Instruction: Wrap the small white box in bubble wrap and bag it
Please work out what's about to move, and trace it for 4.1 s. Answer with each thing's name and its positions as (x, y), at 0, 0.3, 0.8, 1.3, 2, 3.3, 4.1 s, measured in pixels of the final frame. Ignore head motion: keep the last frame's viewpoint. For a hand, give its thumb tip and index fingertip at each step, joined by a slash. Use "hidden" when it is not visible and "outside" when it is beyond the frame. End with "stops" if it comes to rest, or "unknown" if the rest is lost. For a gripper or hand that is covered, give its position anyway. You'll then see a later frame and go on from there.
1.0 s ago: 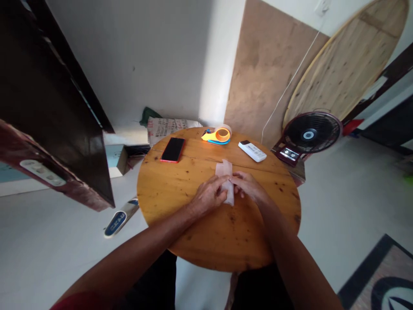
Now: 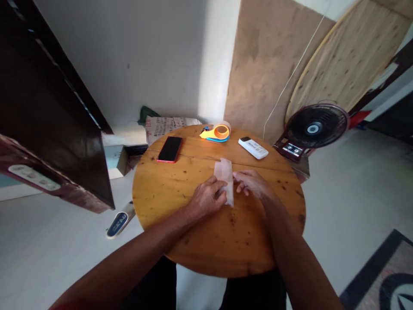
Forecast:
bubble wrap sheet: (225, 179) (224, 179) (223, 178) (225, 179) (225, 178) (224, 187) (222, 197)
left hand: (222, 192)/(228, 186) (222, 193)/(229, 186) (222, 193)/(229, 187) (223, 194)/(230, 188) (222, 193)/(229, 185) (223, 189)/(217, 171) (220, 193)/(221, 191)
right hand: (233, 174)/(233, 179) (226, 176)/(229, 181) (224, 173)/(230, 178) (229, 171)/(230, 176) (227, 171)/(225, 172) (227, 186)/(222, 185) (228, 203)/(220, 188)

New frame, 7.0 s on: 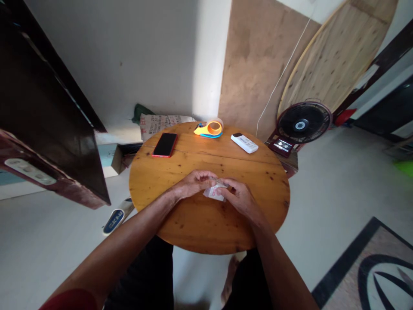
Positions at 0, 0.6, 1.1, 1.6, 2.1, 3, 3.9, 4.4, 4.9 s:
left hand: (217, 184)/(219, 181) (217, 183)/(218, 180) (217, 183)/(218, 182) (217, 182)/(218, 182) (218, 182)/(219, 177) (217, 187)/(221, 185) (212, 188)/(222, 187) (212, 181)/(216, 170) (217, 184)/(219, 174)
right hand: (219, 189)/(218, 187) (219, 190)/(218, 183) (220, 190)/(218, 184) (219, 191)/(217, 184) (219, 189)/(218, 182) (218, 189)/(218, 182) (225, 183)/(220, 181) (224, 184)/(221, 175) (223, 183)/(219, 177)

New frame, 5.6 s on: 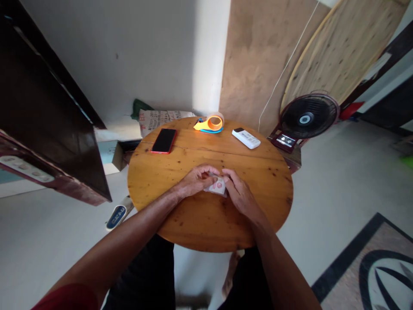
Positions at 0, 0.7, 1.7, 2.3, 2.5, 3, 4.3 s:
left hand: (220, 179)/(219, 176) (216, 178)/(219, 170) (220, 179)/(219, 166) (220, 177)/(219, 167) (220, 177)/(220, 171) (220, 178)/(220, 174) (219, 176)/(219, 175)

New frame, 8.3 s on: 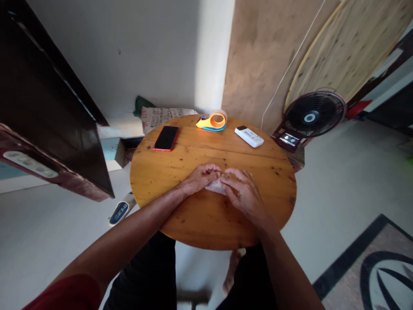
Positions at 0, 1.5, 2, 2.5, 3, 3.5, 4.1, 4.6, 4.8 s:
left hand: (223, 175)/(221, 177) (222, 177)/(222, 176) (221, 176)/(219, 175) (215, 168)/(216, 167) (211, 164)/(211, 165) (213, 167)/(212, 167) (210, 166)/(209, 164) (216, 174)/(218, 171) (220, 178)/(220, 172)
right hand: (226, 185)/(218, 182) (227, 177)/(225, 170) (225, 181)/(218, 180) (237, 174)/(230, 172) (241, 170)/(238, 168) (241, 171)/(239, 167) (241, 172)/(238, 169) (226, 179)/(225, 173) (227, 178)/(224, 176)

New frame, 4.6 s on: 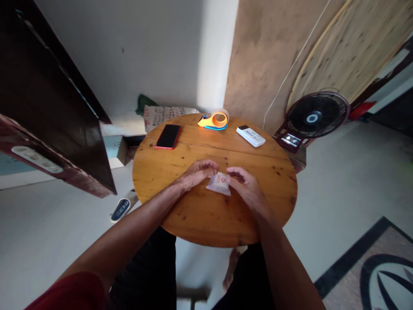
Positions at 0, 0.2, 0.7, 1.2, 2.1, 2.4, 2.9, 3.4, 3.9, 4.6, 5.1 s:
bubble wrap sheet: (219, 183) (220, 185) (221, 185) (223, 186) (216, 186) (217, 184) (222, 180) (222, 180) stops
small white box with red print: (221, 181) (222, 183) (223, 184) (222, 189) (210, 197) (212, 195) (218, 190) (222, 182) stops
left hand: (218, 172)/(219, 170) (221, 176)/(221, 171) (220, 176)/(222, 171) (222, 178)/(223, 172) (221, 173)/(215, 176) (221, 170)/(215, 173) (224, 177)/(222, 178) (220, 173)/(222, 171) (222, 178)/(218, 175) (210, 162)/(208, 160) (212, 163)/(211, 160)
right hand: (228, 178)/(227, 172) (228, 176)/(225, 175) (227, 182)/(225, 171) (234, 172)/(230, 174) (237, 172)/(233, 168) (228, 179)/(227, 168) (247, 169)/(249, 163) (229, 180)/(227, 180) (240, 173)/(237, 175) (247, 176)/(241, 173) (234, 181)/(231, 182)

